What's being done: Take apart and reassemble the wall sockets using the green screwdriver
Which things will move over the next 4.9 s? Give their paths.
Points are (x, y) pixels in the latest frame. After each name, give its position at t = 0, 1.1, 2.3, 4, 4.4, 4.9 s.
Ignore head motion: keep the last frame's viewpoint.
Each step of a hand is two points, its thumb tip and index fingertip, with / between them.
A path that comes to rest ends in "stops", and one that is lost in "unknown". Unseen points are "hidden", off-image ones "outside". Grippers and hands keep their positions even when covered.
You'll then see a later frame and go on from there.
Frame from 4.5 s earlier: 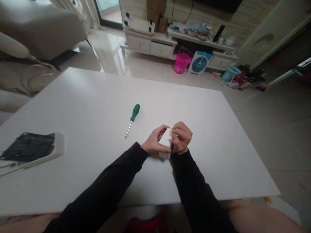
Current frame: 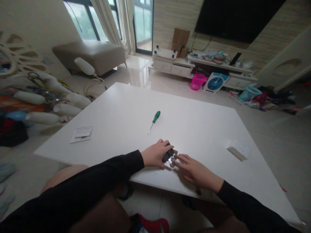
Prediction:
black socket module: (168, 155) hidden (154, 145) stops
white socket mounting box: (171, 161) (170, 154) (174, 155) stops
white socket faceplate: (81, 135) (81, 135) (87, 130) (112, 126) stops
small white cover piece: (84, 133) (84, 133) hidden (94, 127) (88, 133) (92, 132)
left hand: (167, 169)/(174, 149) (155, 141)/(159, 144) (88, 142)/(91, 123) (99, 131)/(95, 126) (99, 132)/(91, 129) (100, 139)/(92, 136)
right hand: (185, 174)/(170, 163) (187, 172)/(175, 159) (187, 169)/(177, 160) (187, 169)/(176, 161) stops

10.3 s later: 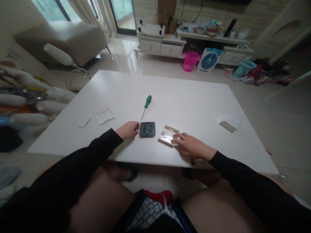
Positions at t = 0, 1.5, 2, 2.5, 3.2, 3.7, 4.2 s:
black socket module: (147, 129) (171, 144) (172, 147) (172, 145) (172, 143) (172, 143) (193, 122)
left hand: (137, 132)/(137, 131) (170, 156)/(171, 130) (171, 152)/(173, 142) (171, 151)/(173, 140) (171, 150)/(171, 136) (171, 150)/(172, 135) (159, 145)/(161, 127)
right hand: (181, 150)/(172, 143) (173, 142)/(171, 139) (174, 143)/(173, 142) (174, 151)/(173, 138) (173, 155)/(175, 130) (174, 154)/(176, 131) (188, 130)/(195, 119)

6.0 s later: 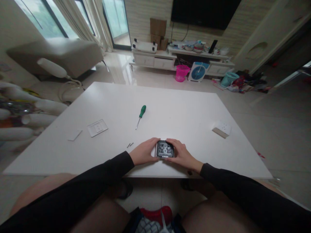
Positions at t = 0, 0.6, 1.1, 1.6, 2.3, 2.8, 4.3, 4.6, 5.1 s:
green screwdriver: (141, 116) (141, 116) (141, 116) (138, 117) (138, 126) (119, 114) (140, 125) (145, 128) (144, 130)
white socket mounting box: (164, 158) (163, 158) (162, 158) (162, 158) (162, 158) (157, 153) (163, 157) stops
metal screw: (131, 145) (131, 145) (131, 145) (131, 145) (131, 145) (131, 145) (170, 144) (171, 148) (170, 148)
left hand: (160, 159)/(163, 142) (159, 160)/(163, 142) (138, 123)/(135, 123) (138, 126)/(135, 127) (149, 131)/(145, 117) (117, 101)/(122, 108) (137, 119)/(138, 120) (143, 125)/(141, 123) (141, 128)/(141, 124)
right hand: (166, 159)/(166, 141) (166, 157)/(165, 141) (170, 151)/(165, 141) (170, 153)/(165, 147) (171, 153)/(166, 149) (157, 148)/(155, 147) (171, 145)/(169, 146) (170, 150)/(172, 150) (169, 151)/(170, 151)

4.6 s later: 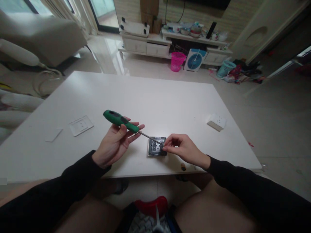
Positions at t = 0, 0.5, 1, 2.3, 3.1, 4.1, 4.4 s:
green screwdriver: (131, 127) (129, 129) (130, 129) (131, 130) (127, 130) (130, 131) (125, 131)
black socket module: (157, 146) (157, 146) (157, 146) (157, 146) (157, 146) (144, 151) (144, 153)
white socket mounting box: (155, 156) (155, 156) (155, 156) (155, 156) (154, 156) (142, 162) (142, 165)
left hand: (129, 123)/(128, 121) (125, 127)/(127, 122) (126, 126)/(127, 122) (128, 128)/(129, 123) (126, 128)/(128, 122) (134, 134)/(134, 125) (131, 137)/(131, 127)
right hand: (162, 149)/(164, 148) (161, 150)/(163, 150) (162, 149)/(163, 150) (159, 153)/(162, 150) (163, 156)/(158, 141) (149, 163)/(149, 141) (150, 164)/(149, 142)

